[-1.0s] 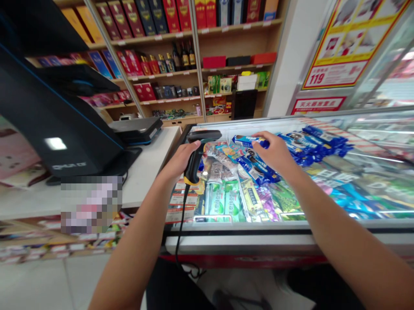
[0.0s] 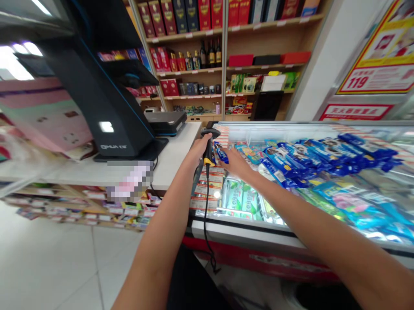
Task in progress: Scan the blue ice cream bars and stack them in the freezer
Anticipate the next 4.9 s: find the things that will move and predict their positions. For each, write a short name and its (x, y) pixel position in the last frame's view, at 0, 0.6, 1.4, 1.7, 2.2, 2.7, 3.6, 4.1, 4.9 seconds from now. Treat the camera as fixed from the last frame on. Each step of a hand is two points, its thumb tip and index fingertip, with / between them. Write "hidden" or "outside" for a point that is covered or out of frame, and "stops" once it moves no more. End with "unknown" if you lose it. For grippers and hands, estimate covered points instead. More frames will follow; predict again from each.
black and yellow barcode scanner: (210, 144) (220, 137) (223, 153) (214, 159) (215, 149) (215, 142) (199, 143) (211, 146) (238, 152)
blue ice cream bar: (221, 154) (241, 164) (248, 169) (250, 170) (248, 166) (302, 135) hidden hidden hidden
blue ice cream bar: hidden hidden hidden hidden (217, 160) (214, 157) (208, 153) (219, 160) (280, 144)
left hand: (212, 132)/(213, 141) (223, 127)/(224, 139) (232, 145)/(227, 158) (224, 152)/(219, 165) (221, 139)/(219, 153) (218, 131)/(219, 142) (202, 133)/(204, 143) unknown
right hand: (220, 162)/(220, 150) (252, 169)/(244, 165) (257, 167)/(253, 168) (257, 167)/(253, 168) (258, 165)/(253, 166) (306, 144)/(304, 135) (212, 164)/(212, 156) (227, 170)/(217, 157) (276, 152)/(274, 139)

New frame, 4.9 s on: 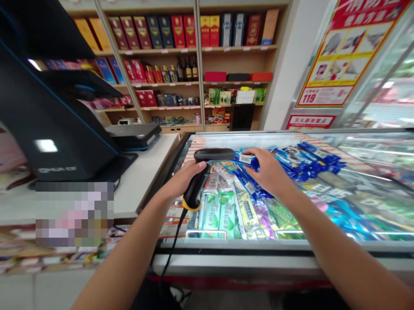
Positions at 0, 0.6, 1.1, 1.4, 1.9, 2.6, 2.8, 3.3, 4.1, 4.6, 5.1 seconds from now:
black and yellow barcode scanner: (202, 171) (210, 177) (206, 172) (202, 165) (206, 167) (211, 169) (217, 167) (249, 164) (285, 151) (255, 170) (249, 173)
blue ice cream bar: (245, 159) (249, 160) (250, 158) (273, 147) (281, 154) hidden hidden hidden hidden hidden hidden
blue ice cream bar: hidden hidden hidden hidden hidden hidden hidden hidden (248, 167) (216, 149) (220, 151)
left hand: (207, 161)/(207, 177) (213, 170)/(212, 188) (210, 165)/(210, 181) (205, 156)/(207, 173) (209, 159)/(214, 171) (220, 170)/(212, 169) (224, 167)/(216, 165) (250, 179)/(243, 158) (237, 170)/(244, 164) (212, 162)/(210, 153) (213, 163)/(212, 155)
right hand: (245, 165)/(241, 153) (249, 166)/(245, 156) (251, 164)/(248, 154) (273, 152)/(279, 144) (277, 155)/(279, 154) (239, 175)/(239, 178) (233, 175)/(241, 188) (248, 160)/(248, 170) (276, 149)/(274, 154) (242, 180)/(251, 183) (237, 184)/(248, 190)

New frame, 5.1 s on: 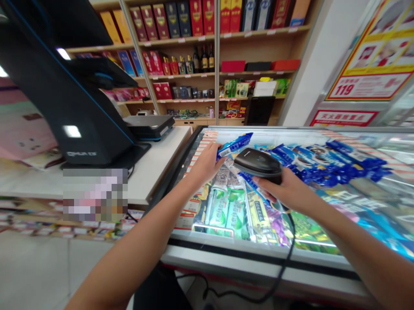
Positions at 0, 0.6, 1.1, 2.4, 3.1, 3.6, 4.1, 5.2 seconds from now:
black and yellow barcode scanner: (265, 171) (298, 156) (297, 159) (293, 162) (300, 162) (283, 174) (299, 160) (293, 166)
blue ice cream bar: (234, 145) (211, 157) (207, 161) stops
blue ice cream bar: (257, 189) (257, 189) (257, 189) (257, 189) (258, 175) (240, 152) (225, 159) hidden
blue ice cream bar: hidden hidden hidden hidden hidden hidden (270, 183) (239, 154)
left hand: (224, 158)/(224, 149) (211, 168)/(204, 159) (241, 190)/(247, 180) (241, 187)/(250, 172) (236, 166)/(232, 174) (226, 154)/(224, 164) (222, 166)/(217, 161) (226, 164)/(228, 161)
right hand: (251, 183)/(263, 190) (280, 153)/(282, 155) (277, 158)/(284, 163) (274, 157)/(283, 166) (282, 160)/(293, 171) (265, 182)/(285, 193) (280, 158)/(289, 167) (277, 165)/(290, 176)

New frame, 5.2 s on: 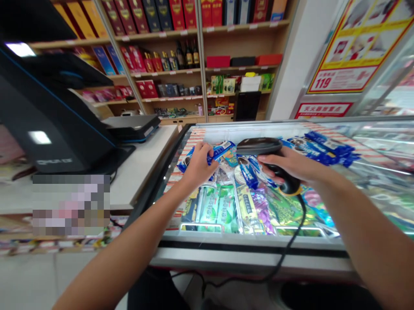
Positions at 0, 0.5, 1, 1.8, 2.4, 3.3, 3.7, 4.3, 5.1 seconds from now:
black and yellow barcode scanner: (270, 159) (276, 150) (283, 143) (276, 153) (272, 153) (294, 138) (299, 136) (286, 146) (289, 142)
blue ice cream bar: (219, 151) (210, 144) hidden hidden hidden hidden hidden hidden hidden
blue ice cream bar: (248, 173) (248, 173) (248, 173) (217, 141) (219, 143) (212, 159) hidden hidden hidden
blue ice cream bar: hidden hidden hidden hidden hidden (265, 165) (266, 167) (238, 145) (225, 138)
left hand: (211, 162)/(211, 159) (203, 156)/(204, 154) (227, 166)/(225, 160) (213, 145)/(210, 143) (215, 150)/(213, 147) (212, 158)/(211, 153) (258, 180)/(270, 170) (239, 149)/(239, 144) (221, 149)/(222, 136)
right hand: (255, 159)/(268, 169) (260, 149)/(271, 158) (273, 138)/(271, 142) (269, 155)/(266, 159) (266, 161)/(265, 162) (287, 132)/(284, 136) (295, 131)/(289, 135) (275, 153)/(276, 156) (275, 152)/(282, 154)

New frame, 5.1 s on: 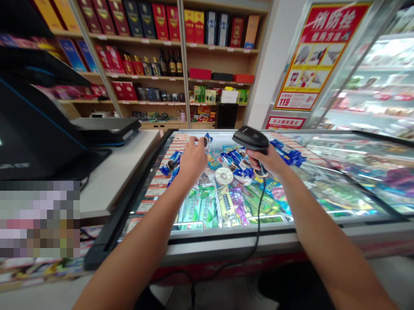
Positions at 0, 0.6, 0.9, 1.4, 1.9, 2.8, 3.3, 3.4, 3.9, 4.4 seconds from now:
black and yellow barcode scanner: (254, 147) (262, 147) (258, 149) (252, 155) (251, 157) (246, 156) (246, 165) (246, 168) (250, 168) (260, 153)
blue ice cream bar: hidden (237, 165) (232, 165) (228, 165) (211, 147) (201, 142) (188, 146) (192, 146) (199, 153) (199, 153)
blue ice cream bar: hidden hidden hidden (239, 170) (239, 170) (239, 170) (239, 170) (239, 170) (239, 170) (242, 184)
left hand: (203, 153)/(204, 142) (221, 173)/(230, 162) (236, 180)/(236, 167) (230, 176)/(227, 170) (206, 150)/(203, 153) (202, 156)/(204, 150) (201, 158)/(197, 153) (208, 164)/(205, 157) (221, 180)/(227, 167) (232, 190)/(233, 184)
right hand: (245, 155)/(250, 157) (254, 141)/(255, 144) (250, 143)/(252, 148) (242, 151)/(246, 157) (242, 157)/(249, 164) (237, 159)/(245, 168) (234, 168)/(243, 171) (234, 171)/(242, 171) (237, 169)/(241, 171) (250, 147)/(254, 152)

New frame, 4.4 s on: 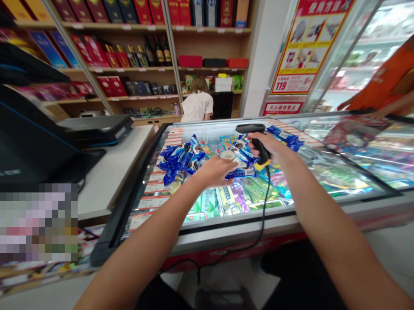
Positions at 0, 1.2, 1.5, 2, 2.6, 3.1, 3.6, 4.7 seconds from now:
black and yellow barcode scanner: (257, 141) (252, 139) (248, 147) (258, 140) (253, 142) (251, 141) (252, 140) (258, 140)
blue ice cream bar: (238, 173) (197, 133) (190, 147) hidden hidden hidden hidden hidden
blue ice cream bar: hidden (245, 154) (245, 154) (245, 154) (225, 150) (211, 133) (201, 137) hidden
left hand: (230, 180)/(231, 174) (197, 144)/(193, 142) (189, 149)/(182, 148) (245, 178)/(247, 163) (223, 162)/(227, 160) (204, 140)/(198, 141) (197, 141)/(198, 139) (247, 176)/(245, 166)
right hand: (246, 136)/(251, 140) (241, 142)/(244, 147) (239, 152)/(244, 154) (246, 142)/(252, 147) (243, 144)/(249, 149) (242, 144)/(246, 148) (241, 142)/(248, 147) (247, 135)/(251, 139)

